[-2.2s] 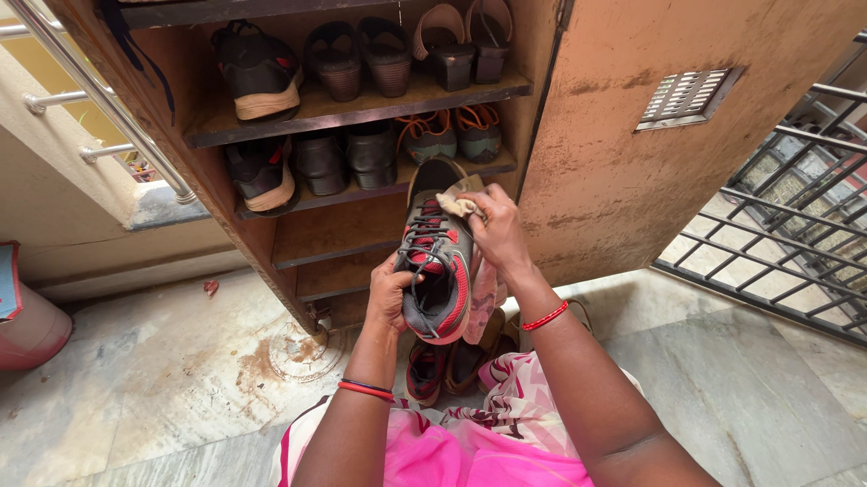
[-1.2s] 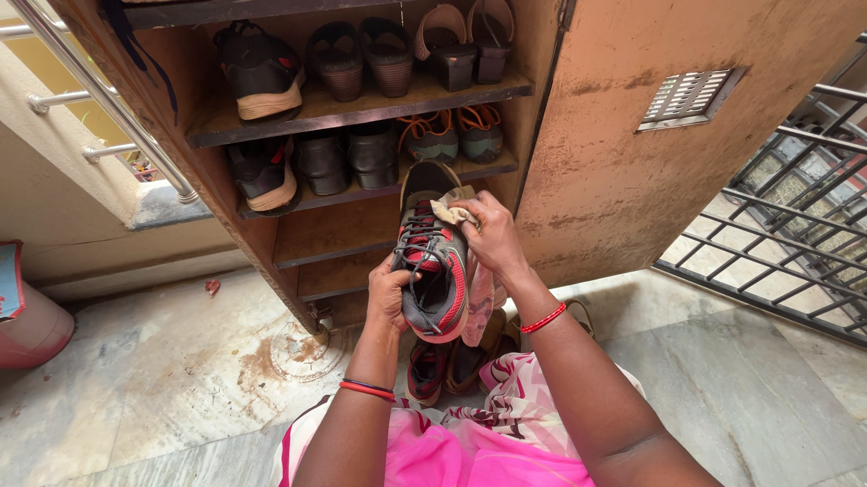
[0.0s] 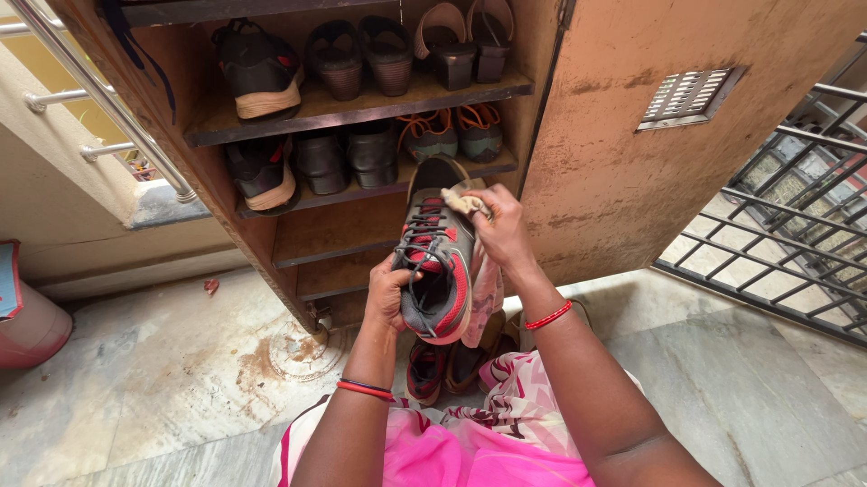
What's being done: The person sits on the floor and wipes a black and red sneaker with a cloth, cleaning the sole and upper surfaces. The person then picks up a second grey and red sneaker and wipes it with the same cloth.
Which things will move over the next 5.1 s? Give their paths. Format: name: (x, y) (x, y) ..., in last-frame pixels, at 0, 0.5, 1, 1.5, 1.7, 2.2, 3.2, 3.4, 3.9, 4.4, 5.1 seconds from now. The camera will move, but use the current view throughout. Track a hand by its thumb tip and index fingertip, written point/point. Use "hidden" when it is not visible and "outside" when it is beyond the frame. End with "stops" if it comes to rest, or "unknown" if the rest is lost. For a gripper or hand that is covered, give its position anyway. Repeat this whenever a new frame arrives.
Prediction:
left hand: (418, 276)/(423, 247) (416, 273)/(420, 245) (413, 274)/(418, 247) (410, 270)/(414, 245) (412, 272)/(416, 249) (409, 270)/(414, 250) (407, 269)/(413, 252) (407, 268)/(412, 252) (405, 268)/(411, 252) stops
right hand: (477, 211)/(465, 193) (474, 214)/(462, 196) (474, 214)/(460, 196) (470, 215)/(459, 198) (475, 210)/(466, 193) (470, 213)/(460, 196) (454, 224)/(443, 210) (452, 229)/(437, 214) (450, 234)/(434, 218) stops

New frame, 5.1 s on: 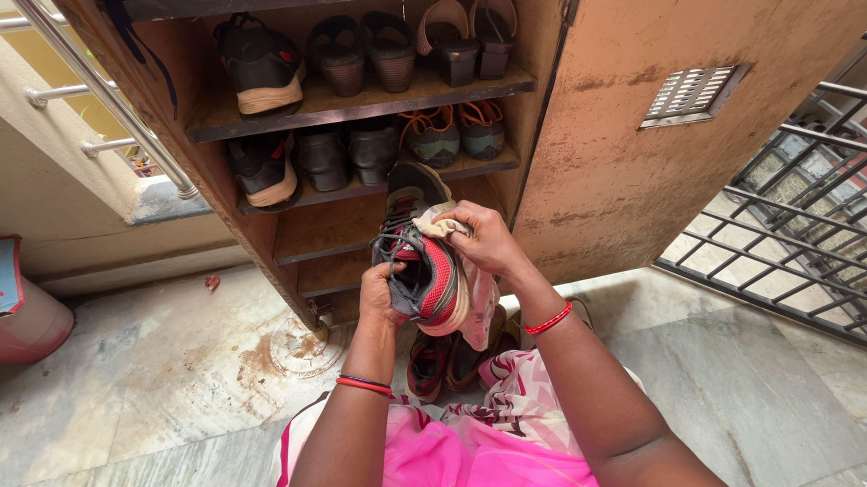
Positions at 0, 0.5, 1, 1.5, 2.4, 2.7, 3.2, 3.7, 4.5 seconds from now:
right hand: (450, 234)/(436, 220) (452, 233)/(437, 218) (453, 232)/(441, 216) (446, 228)/(441, 214) (449, 238)/(436, 224) (445, 256)/(432, 243) (446, 257)/(430, 245) (447, 271)/(434, 258) (456, 258)/(444, 248)

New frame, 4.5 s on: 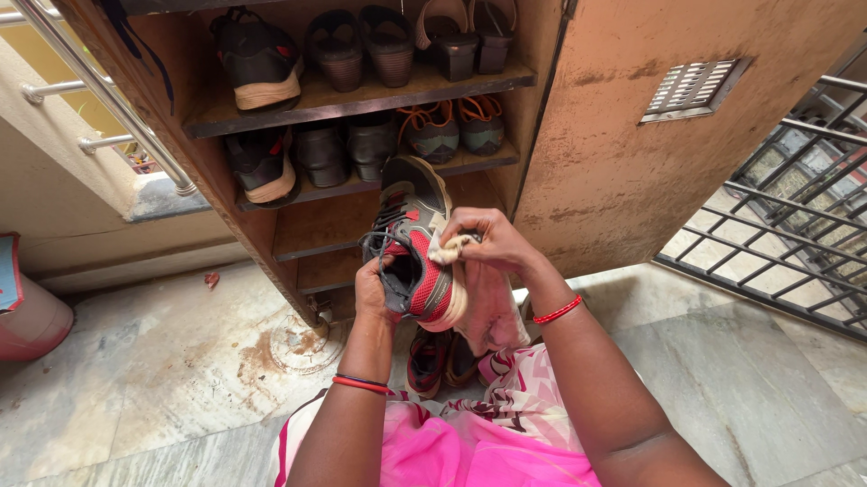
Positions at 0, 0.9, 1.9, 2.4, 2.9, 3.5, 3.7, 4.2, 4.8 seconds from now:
grey and red sneaker: (416, 245) (417, 246) (436, 255) (439, 263) (435, 278) stops
left hand: (390, 255)/(403, 243) (393, 254)/(408, 244) (426, 275)/(412, 231) (429, 286)/(417, 236) (432, 288)/(403, 231) (434, 284)/(399, 228) (441, 278)/(398, 229) (427, 285)/(396, 228) (430, 286)/(397, 229)
right hand: (456, 255)/(445, 245) (449, 253)/(446, 245) (459, 231)/(447, 216) (458, 233)/(447, 218) (443, 266)/(430, 257) (446, 264)/(435, 255) (455, 269)/(435, 263) (448, 254)/(436, 245) (445, 256)/(428, 251)

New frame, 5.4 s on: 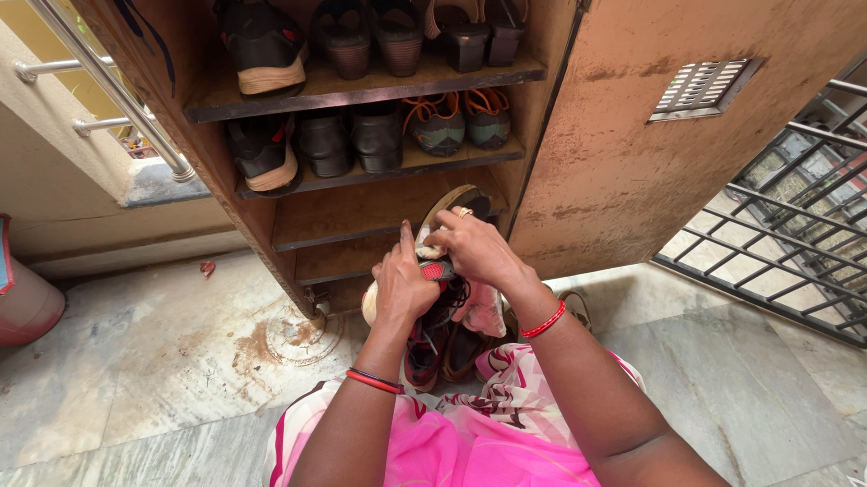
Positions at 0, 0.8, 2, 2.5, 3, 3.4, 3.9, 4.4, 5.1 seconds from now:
grey and red sneaker: (435, 268) (445, 248) (451, 247) (435, 247) (425, 254) (431, 246) (418, 247) stops
pink and cream cloth: (482, 298) (490, 273) (496, 264) (479, 278) (474, 290) (477, 281) (469, 291) (472, 284) (476, 286)
left hand: (429, 280)/(400, 222) (426, 275)/(404, 216) (429, 272)/(429, 230) (417, 272)/(416, 227) (409, 265)/(408, 224) (414, 268)/(413, 223) (403, 266)/(402, 224) (405, 264)/(399, 225) (403, 264)/(400, 244)
right hand: (447, 251)/(429, 243) (487, 203)/(470, 190) (505, 193)/(489, 170) (471, 219)/(446, 202) (456, 242)/(427, 235) (466, 221)/(442, 206) (451, 248)/(423, 241) (454, 236)/(431, 228) (455, 236)/(441, 224)

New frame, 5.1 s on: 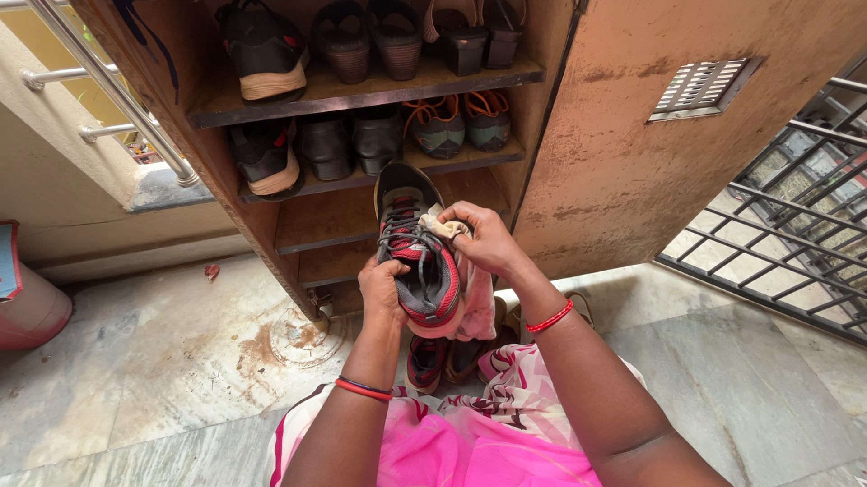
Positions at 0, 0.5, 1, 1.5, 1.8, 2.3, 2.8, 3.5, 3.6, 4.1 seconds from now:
grey and red sneaker: (419, 252) (401, 266) (386, 266) (379, 265) (364, 262) (362, 263) (378, 260) (406, 261) stops
pink and cream cloth: (477, 287) (473, 294) (458, 299) (447, 304) (438, 313) (429, 318) (443, 297) (470, 302) stops
left hand: (404, 265)/(401, 245) (385, 264)/(389, 241) (374, 264)/(338, 281) (358, 260)/(330, 288) (352, 261)/(327, 289) (352, 259)/(325, 291) (367, 257)/(334, 283) (387, 258)/(385, 242) (383, 256)/(386, 241) (387, 258)/(395, 245)
right hand: (456, 237)/(442, 225) (446, 257)/(429, 248) (440, 250)/(420, 234) (428, 259)/(416, 245) (413, 277)/(400, 270) (406, 278)/(397, 269) (435, 247)/(423, 239) (450, 240)/(433, 229) (444, 245)/(430, 236) (442, 243)/(433, 235)

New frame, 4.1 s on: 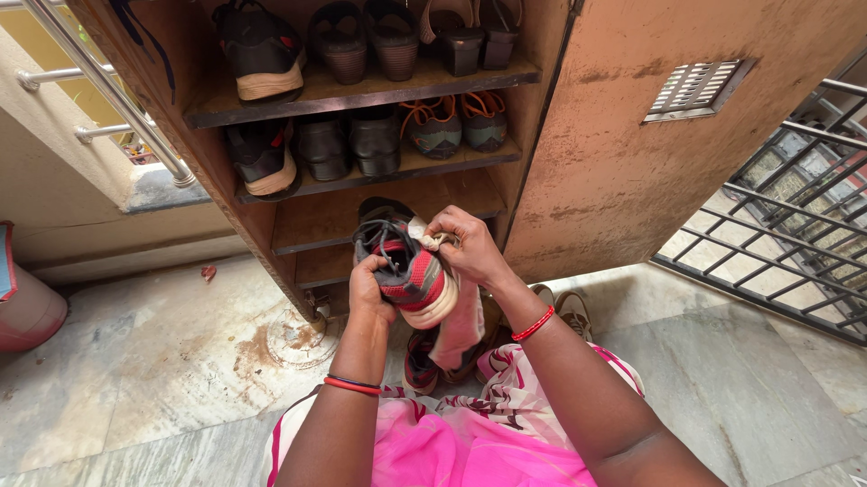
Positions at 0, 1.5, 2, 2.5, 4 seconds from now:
grey and red sneaker: (404, 262) (357, 266) (361, 263) (386, 263) (400, 265)
pink and cream cloth: (462, 303) (429, 319) (428, 314) (449, 309) (459, 298)
left hand: (385, 258)/(392, 245) (346, 261)/(321, 292) (355, 259)/(326, 276) (372, 258)/(336, 253) (381, 252)/(380, 234)
right hand: (439, 243)/(430, 235) (405, 282)/(395, 277) (417, 266)/(404, 262) (440, 248)/(426, 241) (444, 255)/(430, 248)

